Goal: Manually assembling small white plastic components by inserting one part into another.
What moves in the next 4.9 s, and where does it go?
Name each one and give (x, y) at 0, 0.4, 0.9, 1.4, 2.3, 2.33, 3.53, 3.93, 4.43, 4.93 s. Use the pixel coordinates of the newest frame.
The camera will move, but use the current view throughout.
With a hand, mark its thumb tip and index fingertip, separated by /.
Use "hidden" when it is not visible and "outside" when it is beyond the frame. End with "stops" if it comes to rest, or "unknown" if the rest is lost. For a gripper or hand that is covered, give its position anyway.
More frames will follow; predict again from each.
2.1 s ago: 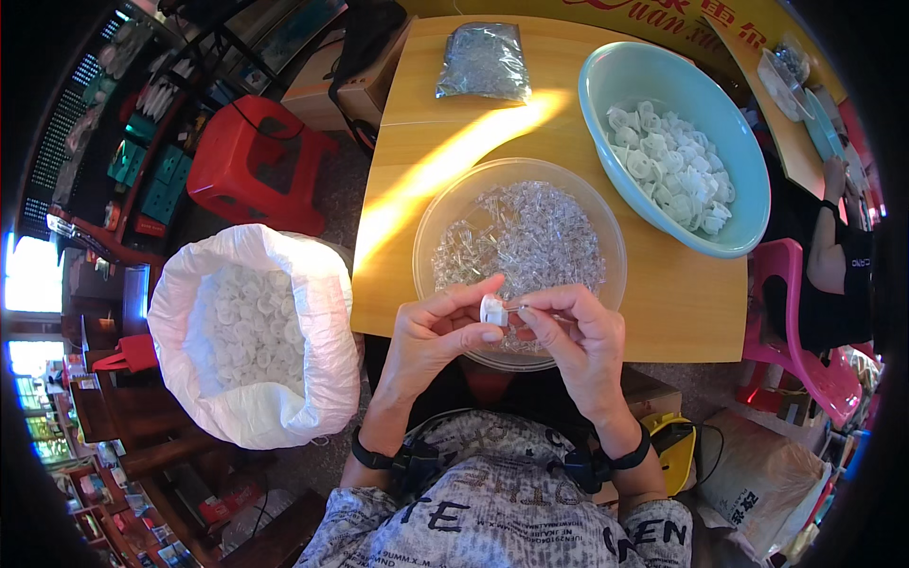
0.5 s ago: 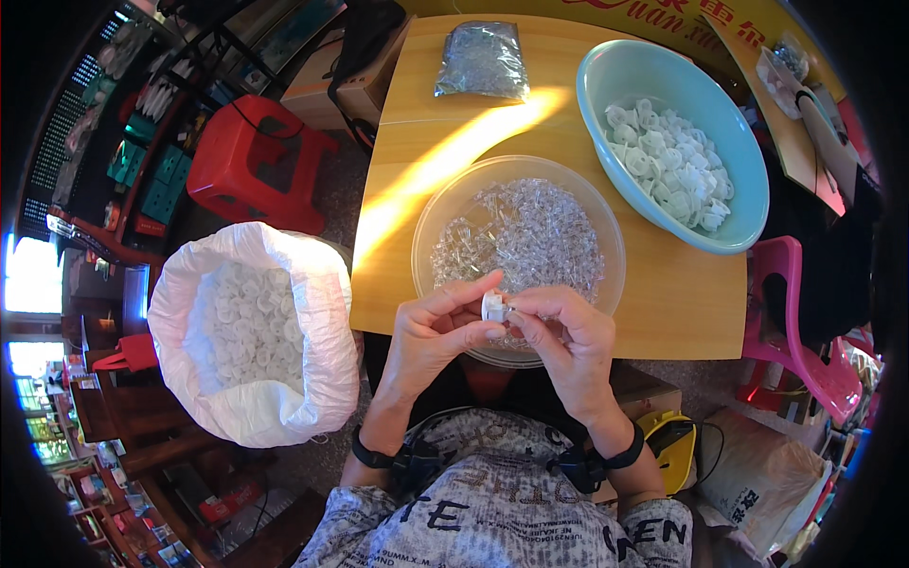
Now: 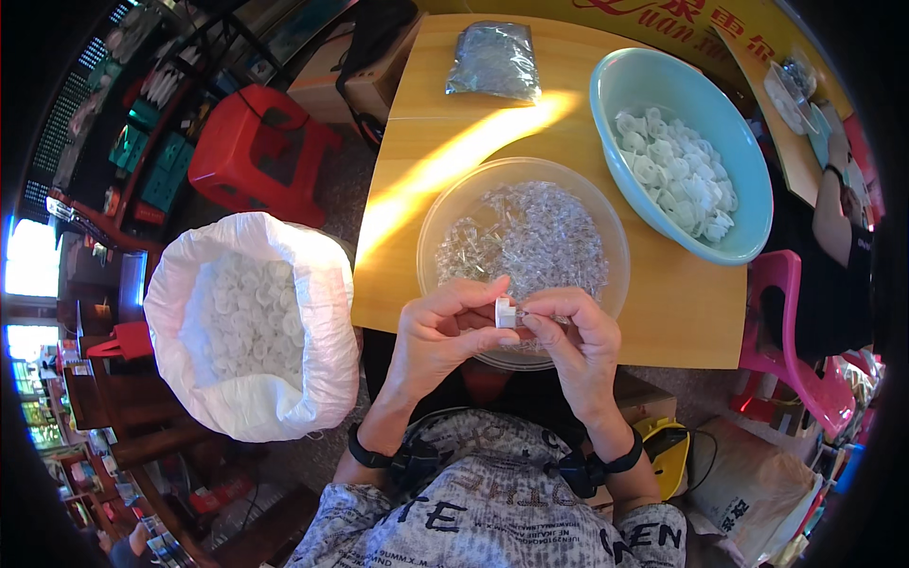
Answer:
white plastic socket: (506, 312) (516, 310) (513, 319) (744, 191) hidden hidden hidden hidden hidden hidden
white plastic socket: hidden hidden hidden hidden (265, 312) (260, 318) (452, 310) (484, 299) stops
left hand: (506, 336)/(505, 281) (514, 333)/(513, 279) (519, 353)/(508, 288) (300, 329)/(281, 293) (278, 313)/(273, 308) (275, 319)/(270, 313) (472, 306)/(478, 296) (509, 301)/(511, 291) (508, 296)/(514, 295) (503, 287)/(510, 284)
right hand: (531, 319)/(531, 308) (534, 319)/(534, 308) (533, 324)/(533, 314) (755, 195)/(759, 192) (525, 263)/(528, 259) (526, 263)/(530, 259) (538, 265)/(542, 263) (543, 280)/(546, 270) (528, 305)/(537, 291) (536, 296)/(535, 283)

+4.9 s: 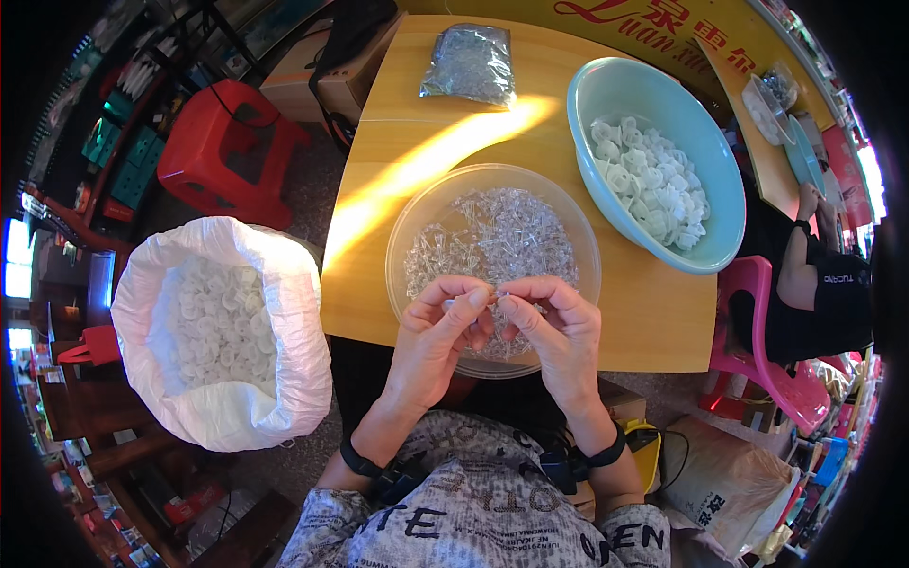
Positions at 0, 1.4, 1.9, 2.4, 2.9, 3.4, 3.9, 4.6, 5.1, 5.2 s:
white plastic socket: (450, 304) (474, 292) (473, 290) (470, 287) (469, 288) (470, 289) stops
left hand: (474, 295)/(481, 292) (461, 301)/(467, 263) (454, 291)/(473, 257) (459, 299)/(469, 251) (462, 298)/(470, 251) unknown
right hand: (508, 305)/(507, 292) (510, 324)/(510, 305) (503, 312)/(508, 295) (495, 311)/(500, 293) (495, 308)/(499, 292) (497, 310)/(501, 294) stops

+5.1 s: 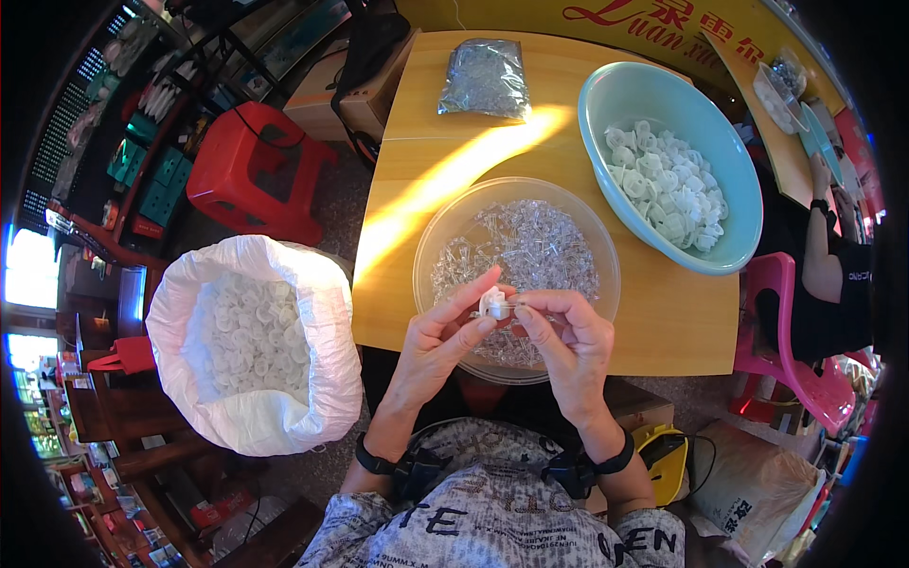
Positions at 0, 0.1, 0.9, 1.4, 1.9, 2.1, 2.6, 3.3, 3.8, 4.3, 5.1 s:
white plastic socket: (494, 304) (494, 306) (503, 319) (514, 318) (513, 326) hidden hidden hidden hidden hidden hidden
small clear bulb with wire leads: (516, 304) (514, 306) (518, 318) (530, 319) (526, 326) hidden hidden hidden hidden hidden hidden
white plastic socket: hidden hidden hidden hidden hidden hidden hidden hidden (426, 346) (472, 313) (493, 312)
left hand: (490, 324)/(492, 269) (491, 326)/(491, 271) (497, 342)/(497, 299) (507, 342)/(509, 299) (507, 368)/(500, 302) (341, 348)/(308, 300) (320, 336)/(297, 303) (297, 338)/(284, 319) (437, 366)/(417, 320) (480, 334)/(477, 291) (508, 315)/(515, 302)
right hand: (525, 315)/(524, 304) (525, 317)/(524, 305) (527, 325)/(526, 314) (542, 325)/(538, 315) (545, 327)/(544, 315) (687, 230)/(691, 223) (629, 223)/(633, 209) (522, 265)/(527, 262) (542, 315)/(540, 304) (541, 315)/(535, 304) (546, 294)/(537, 280)

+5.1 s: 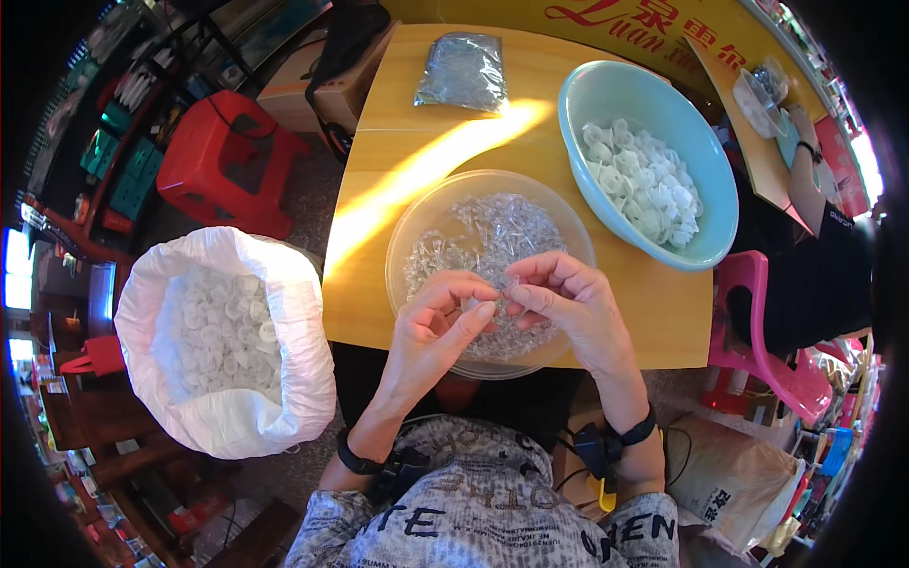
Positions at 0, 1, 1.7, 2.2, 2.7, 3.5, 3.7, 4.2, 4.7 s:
white plastic socket: (470, 305) (428, 312) (440, 304) (470, 317) (463, 311) (465, 289) (466, 293) (453, 285) (451, 285)
small clear bulb with wire leads: hidden hidden (488, 293) (485, 288) (492, 306) (491, 292) (489, 287) (477, 285) (470, 287)
left hand: (485, 309)/(492, 296) (426, 313)/(440, 293) (473, 295)/(479, 281) (468, 294)/(481, 294) (482, 313)/(483, 311) (473, 304)/(469, 258) (478, 312)/(457, 262) (466, 310)/(450, 251) (459, 307)/(444, 248)
right hand: (525, 287)/(515, 273) (482, 256)/(483, 253) (498, 296)/(495, 301) (499, 289)/(489, 288) (502, 309)/(494, 302) (508, 299)/(503, 289) (502, 294)/(498, 282) (491, 294)/(487, 282) (481, 295)/(476, 281)

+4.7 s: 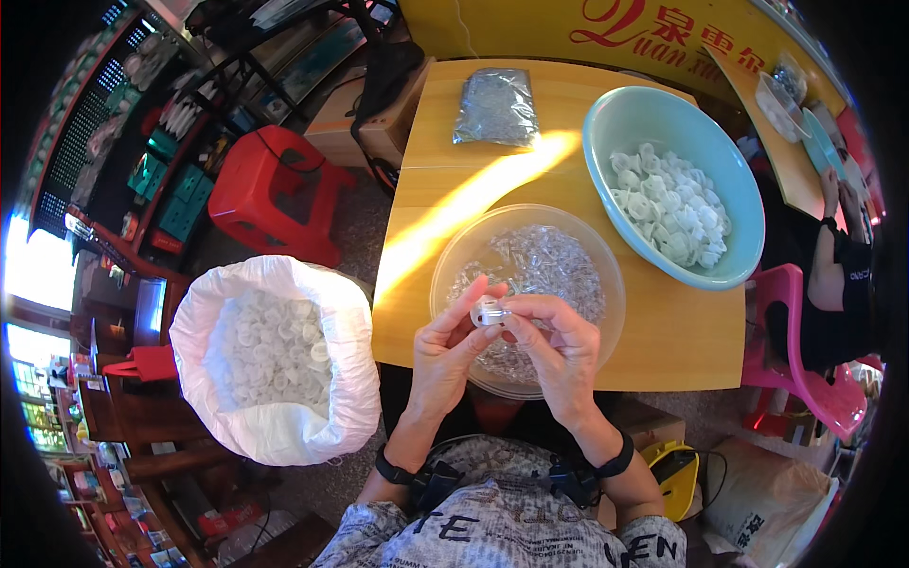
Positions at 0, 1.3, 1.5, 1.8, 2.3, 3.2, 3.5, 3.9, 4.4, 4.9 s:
white plastic socket: (487, 312) (489, 316) (490, 316) (489, 317) (486, 317) (486, 319) (485, 318) (484, 323) (503, 333) (521, 334)
small clear bulb with wire leads: (503, 314) (506, 315) (509, 316) (508, 315) (503, 320) (502, 321) (501, 322) (502, 322) (515, 333) (533, 333)
right hand: (514, 321)/(509, 308) (515, 324)/(512, 312) (515, 324)/(512, 312) (515, 325)/(515, 313) (508, 332)/(510, 318) (507, 333)/(509, 319) (506, 332)/(508, 318) (512, 331)/(511, 317) (522, 339)/(517, 326) (543, 336)/(538, 327)

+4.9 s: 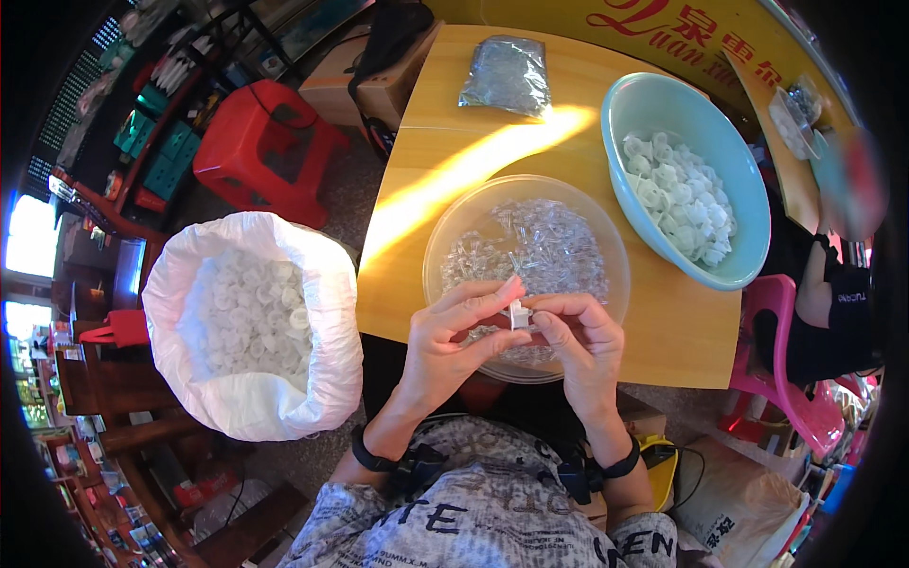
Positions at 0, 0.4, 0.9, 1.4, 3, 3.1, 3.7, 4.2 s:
left hand: (514, 337)/(519, 281) (518, 360)/(512, 293) (295, 337)/(278, 302) (321, 321)/(315, 310) (503, 317)/(520, 300) (502, 320)/(517, 302) (500, 316)/(504, 305) (485, 303)/(499, 279)
right hand: (543, 320)/(538, 309) (540, 328)/(538, 316) (728, 209)/(732, 205) (513, 320)/(517, 314) (538, 313)/(531, 304) (539, 312)/(532, 302) (530, 320)/(527, 311) (535, 313)/(533, 302)

